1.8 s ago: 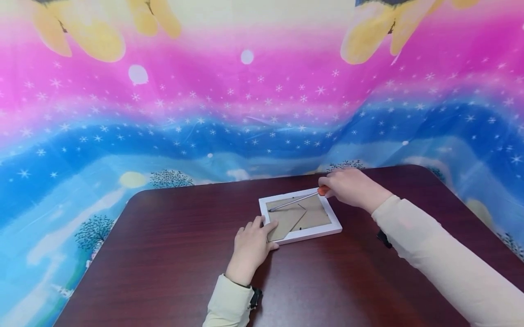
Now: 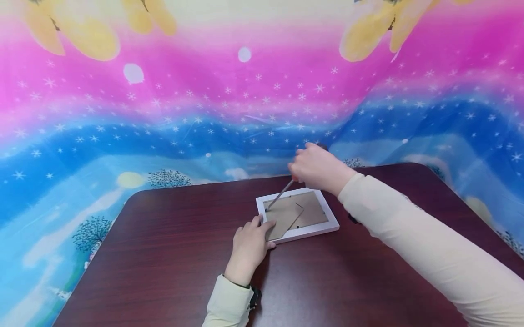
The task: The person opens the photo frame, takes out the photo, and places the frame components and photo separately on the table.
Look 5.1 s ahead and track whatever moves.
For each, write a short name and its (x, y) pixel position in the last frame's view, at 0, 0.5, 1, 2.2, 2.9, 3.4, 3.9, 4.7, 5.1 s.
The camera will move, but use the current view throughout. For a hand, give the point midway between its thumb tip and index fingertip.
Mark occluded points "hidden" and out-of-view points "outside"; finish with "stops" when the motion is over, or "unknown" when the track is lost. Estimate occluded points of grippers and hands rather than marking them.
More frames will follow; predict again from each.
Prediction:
orange and black screwdriver: (292, 182) (315, 190) (314, 193) (279, 167) (317, 184) (343, 189) (376, 195) (401, 206) (402, 210)
brown backing board with stand: (297, 214) (297, 214) (297, 214) (288, 220) (296, 213) stops
right hand: (302, 178) (322, 194) (324, 194) (274, 190) (326, 183) (352, 191) (383, 199) (407, 210) (407, 214)

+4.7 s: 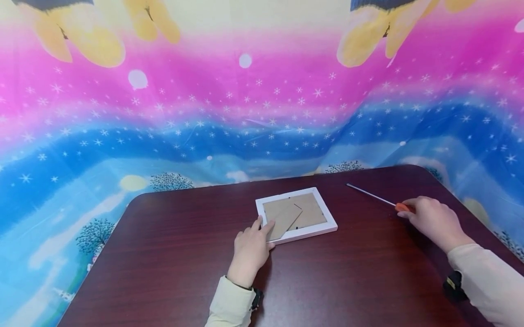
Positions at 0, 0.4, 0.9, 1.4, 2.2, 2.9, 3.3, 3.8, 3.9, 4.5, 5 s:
left hand: (277, 233) (276, 232) (276, 230) (267, 230) (240, 225) (255, 225) (263, 217) (266, 222) stops
right hand: (404, 211) (405, 214) (406, 211) (393, 202) (361, 215) (342, 215) (330, 204) (325, 206) (325, 206) (323, 211) (325, 206)

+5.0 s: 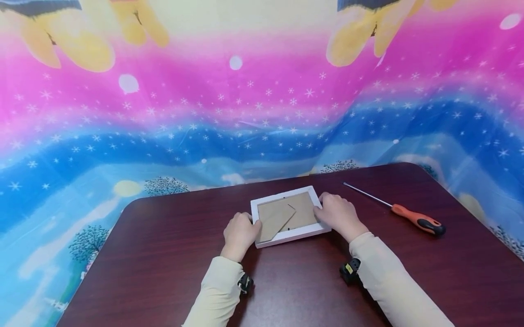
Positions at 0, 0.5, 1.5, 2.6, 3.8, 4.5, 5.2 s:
pink photo frame: (289, 215) (286, 205) (283, 200) (279, 202) (272, 213) (281, 210) (280, 208)
brown backing board with stand: (288, 214) (284, 205) (281, 199) (271, 202) hidden hidden hidden
left hand: (259, 225) (261, 219) (288, 218) (270, 223) (257, 224) (262, 216) (265, 215)
right hand: (320, 206) (312, 185) (305, 181) (314, 192) (301, 203) (310, 205) (305, 205)

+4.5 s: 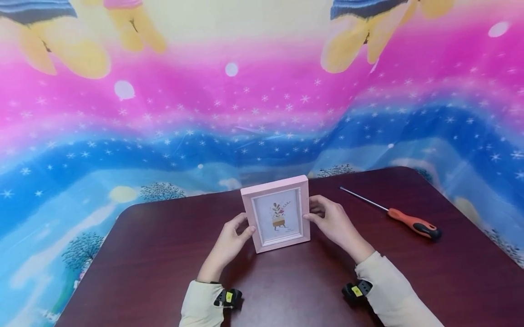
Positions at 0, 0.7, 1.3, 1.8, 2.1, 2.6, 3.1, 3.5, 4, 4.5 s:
pink photo frame: (278, 214) (277, 212) (286, 209) (306, 217) (312, 217) (313, 221) stops
photo of a plant on a stool: (278, 215) (278, 213) (285, 209) (303, 216) (310, 217) (311, 220) stops
clear cover pane: (278, 215) (278, 213) (285, 209) (303, 216) (310, 217) (311, 220) stops
left hand: (259, 221) (261, 220) (270, 213) (287, 217) (291, 216) (291, 219) (291, 220) (298, 225) stops
right hand: (307, 209) (302, 209) (309, 201) (325, 206) (325, 213) (329, 216) (326, 220) (325, 224) (329, 225) (329, 226)

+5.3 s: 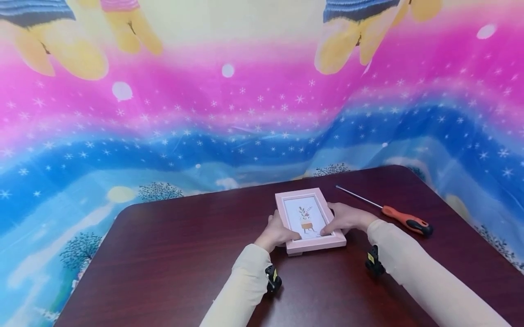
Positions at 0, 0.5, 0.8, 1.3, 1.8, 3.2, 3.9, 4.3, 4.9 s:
pink photo frame: (308, 220) (308, 217) (308, 215) (305, 211) (292, 211) (237, 215) (213, 220) (201, 223) (195, 229)
left hand: (294, 225) (290, 219) (287, 215) (284, 212) (273, 212) (219, 215) (195, 221) (184, 230) (176, 239)
right hand: (324, 220) (323, 211) (324, 207) (323, 204) (308, 206) (258, 206) (233, 213) (219, 222) (211, 232)

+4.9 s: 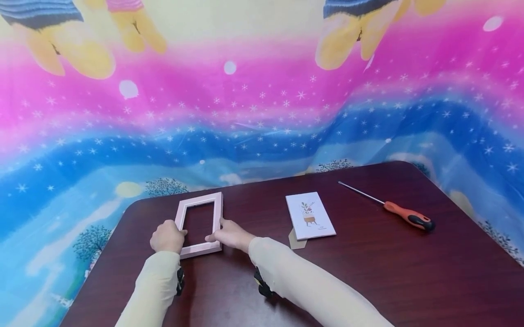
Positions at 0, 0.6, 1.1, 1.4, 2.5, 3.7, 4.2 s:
clear cover pane: (309, 215) (309, 215) (309, 215) (309, 215) (306, 213) (320, 209) (325, 211)
left hand: (182, 233) (183, 233) (181, 217) (200, 215) (254, 236) (263, 242) (264, 243)
right hand: (214, 226) (217, 223) (231, 224) (246, 223) (312, 230) (305, 237) (297, 236)

